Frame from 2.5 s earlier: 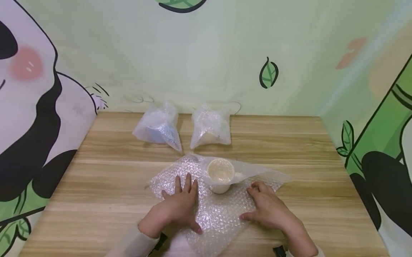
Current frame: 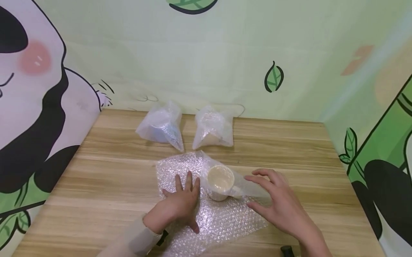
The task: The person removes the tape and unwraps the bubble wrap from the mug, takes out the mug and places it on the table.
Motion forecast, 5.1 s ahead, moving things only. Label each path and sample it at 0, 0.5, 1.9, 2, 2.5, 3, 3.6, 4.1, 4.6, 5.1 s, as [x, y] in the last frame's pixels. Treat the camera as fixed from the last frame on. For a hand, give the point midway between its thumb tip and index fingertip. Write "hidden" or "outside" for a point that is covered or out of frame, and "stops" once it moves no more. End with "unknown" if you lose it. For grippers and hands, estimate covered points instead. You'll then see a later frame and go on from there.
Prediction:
clear bubble wrap sheet: [214, 202] [215, 201] [223, 201] stops
right hand: [240, 187] [228, 185] [259, 167] [261, 167] [265, 168] [262, 164] [239, 193] stops

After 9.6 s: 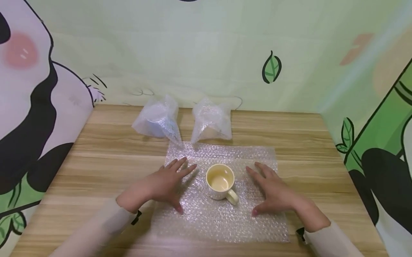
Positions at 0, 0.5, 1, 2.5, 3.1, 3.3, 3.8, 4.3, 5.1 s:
pale yellow mug: [220, 182] [220, 182] [219, 182] [226, 173] [240, 152] [245, 144] [254, 132] [257, 124] [254, 119]
left hand: [189, 183] [209, 170] [217, 178] [221, 172] [237, 153] [241, 146] [248, 135] [251, 127] [247, 121]
right hand: [243, 184] [233, 184] [227, 194] [233, 188] [251, 161] [256, 151] [263, 136] [264, 127] [261, 122]

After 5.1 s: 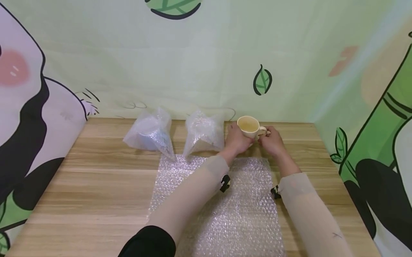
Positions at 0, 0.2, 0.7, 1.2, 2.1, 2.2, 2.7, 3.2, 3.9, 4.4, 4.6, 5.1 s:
left hand: [240, 131] [240, 132] [238, 130] [236, 126] [235, 118] [234, 118] [225, 120] [202, 118] [190, 125] stops
right hand: [255, 132] [254, 132] [251, 131] [251, 130] [249, 126] [246, 126] [235, 130] [226, 131] [216, 131] stops

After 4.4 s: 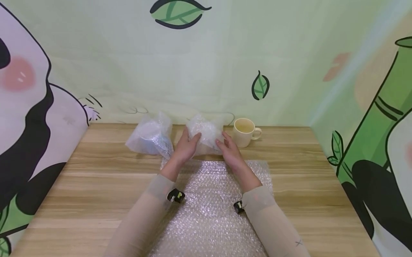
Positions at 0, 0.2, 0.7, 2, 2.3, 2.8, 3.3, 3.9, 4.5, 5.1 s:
bubble-wrapped white mug: [206, 134] [206, 134] [206, 132] [216, 153] [218, 160] [221, 173] [221, 184] [221, 185] [226, 186] [228, 186]
left hand: [191, 129] [191, 129] [192, 127] [203, 150] [205, 156] [207, 168] [207, 179] [206, 175] [222, 180] [221, 182]
right hand: [217, 134] [217, 134] [218, 134] [226, 155] [227, 162] [228, 174] [226, 185] [228, 185] [226, 179] [225, 180]

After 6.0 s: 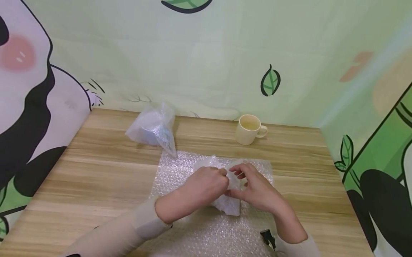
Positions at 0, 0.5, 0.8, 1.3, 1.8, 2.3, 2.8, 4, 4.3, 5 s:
bubble-wrapped white mug: [227, 186] [227, 187] [227, 187] [225, 187] [221, 186] [218, 186] [214, 186] stops
left hand: [217, 181] [219, 183] [218, 182] [219, 182] [217, 175] [213, 171] [204, 167] [170, 166] [163, 168] [148, 171]

